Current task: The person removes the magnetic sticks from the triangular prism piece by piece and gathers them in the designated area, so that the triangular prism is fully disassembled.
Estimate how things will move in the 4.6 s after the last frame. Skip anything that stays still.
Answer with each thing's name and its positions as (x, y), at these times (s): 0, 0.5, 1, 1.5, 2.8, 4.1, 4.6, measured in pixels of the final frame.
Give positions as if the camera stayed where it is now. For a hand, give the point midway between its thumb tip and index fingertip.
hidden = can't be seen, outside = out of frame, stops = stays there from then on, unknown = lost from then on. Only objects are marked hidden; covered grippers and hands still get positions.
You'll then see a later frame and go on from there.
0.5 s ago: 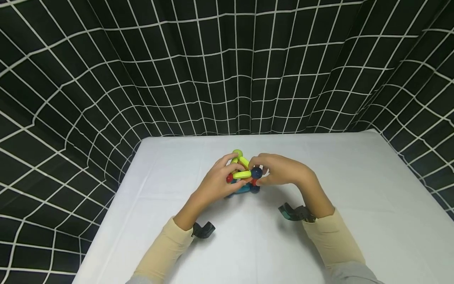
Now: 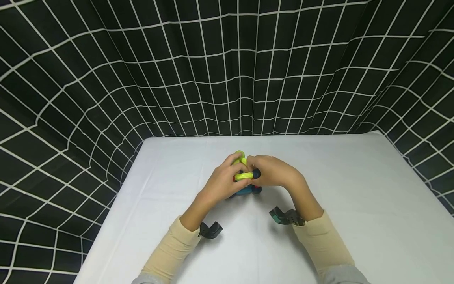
dark blue magnetic ball: (256, 174) (255, 174) (256, 171) (262, 156) (253, 144) (246, 147) (246, 147)
left hand: (254, 178) (252, 178) (252, 178) (252, 178) (252, 179) (250, 179) (244, 176)
right hand: (257, 178) (256, 177) (254, 176) (264, 156) (255, 144) (257, 146) (246, 163)

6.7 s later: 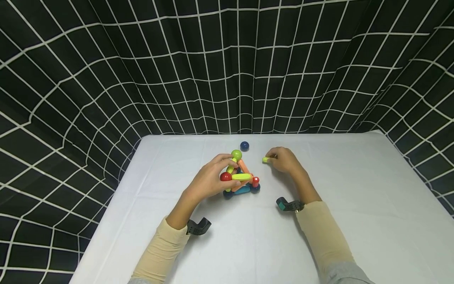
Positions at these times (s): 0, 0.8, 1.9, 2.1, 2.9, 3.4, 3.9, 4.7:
short lime green magnetic stick: (241, 177) (241, 177) (240, 177) (241, 176) (246, 167) (264, 159) (266, 165) (266, 164)
right hand: (272, 159) (269, 157) (238, 182) (238, 180) (245, 170) (268, 161) (271, 166) (273, 164)

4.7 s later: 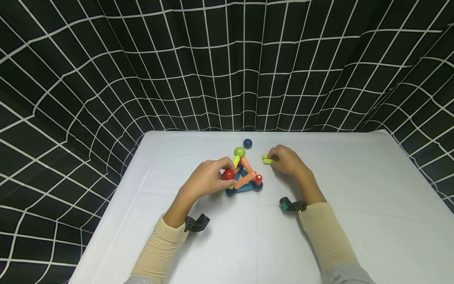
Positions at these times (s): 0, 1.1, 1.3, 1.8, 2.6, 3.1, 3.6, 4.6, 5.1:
lime green magnetic ball: (240, 152) (249, 156) (252, 160) (256, 163) (257, 160) (264, 149) (264, 146) (258, 143) (259, 143)
long orange magnetic stick: (248, 166) (252, 175) (250, 178) stops
right hand: (276, 162) (249, 160) (254, 164) (254, 167) (256, 162) (265, 149) (265, 149) (261, 143) (261, 142)

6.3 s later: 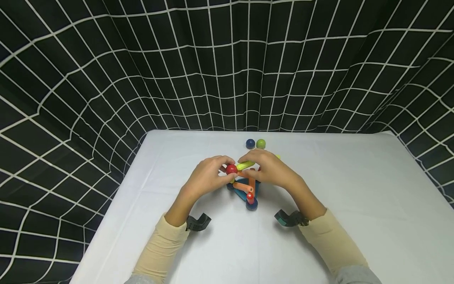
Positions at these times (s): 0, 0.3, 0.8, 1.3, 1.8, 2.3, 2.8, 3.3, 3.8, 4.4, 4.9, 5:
short lime green magnetic stick: (245, 165) (246, 165) (262, 156) (274, 157) (274, 166) stops
long orange magnetic stick: (252, 182) (252, 182) (252, 182) (252, 182) (252, 182) (252, 182) (252, 182) (253, 182) (252, 182) (255, 187) (260, 194) (259, 196)
left hand: (239, 170) (239, 171) (240, 171) (240, 171) (240, 171) (240, 171) (240, 172) (241, 173) (238, 185) stops
right hand: (244, 170) (246, 170) (262, 159) (281, 157) (280, 167) (281, 168) (270, 160) (255, 179) (253, 185) (260, 177) (266, 197) (264, 200)

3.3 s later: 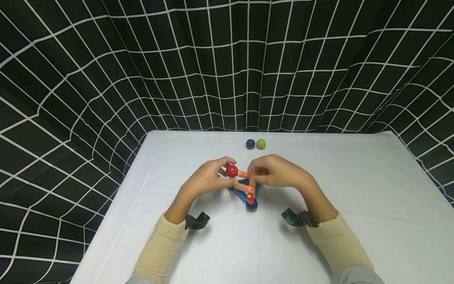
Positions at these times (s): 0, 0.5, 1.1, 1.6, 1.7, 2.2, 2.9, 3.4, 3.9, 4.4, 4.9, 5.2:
long orange magnetic stick: (253, 182) (252, 183) (255, 187) (260, 194) (259, 196) (262, 200) (269, 191) (278, 189) (278, 178) (307, 169) (303, 157) (304, 157)
left hand: (241, 174) (238, 186) stops
right hand: (255, 179) (253, 185) (260, 177) (266, 197) (264, 200) (265, 204) (267, 195) (283, 191) (285, 180) (317, 171) (315, 157) (311, 157)

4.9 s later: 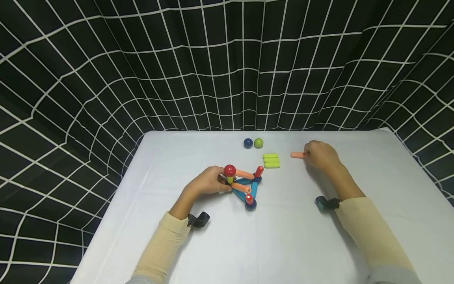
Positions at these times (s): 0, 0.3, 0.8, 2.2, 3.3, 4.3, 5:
long orange magnetic stick: (241, 188) (241, 188) (241, 188) (254, 188) (285, 184) (302, 159) (302, 158)
right hand: (312, 155) (308, 155) (256, 185) (271, 190) (295, 184) (314, 160) (313, 160)

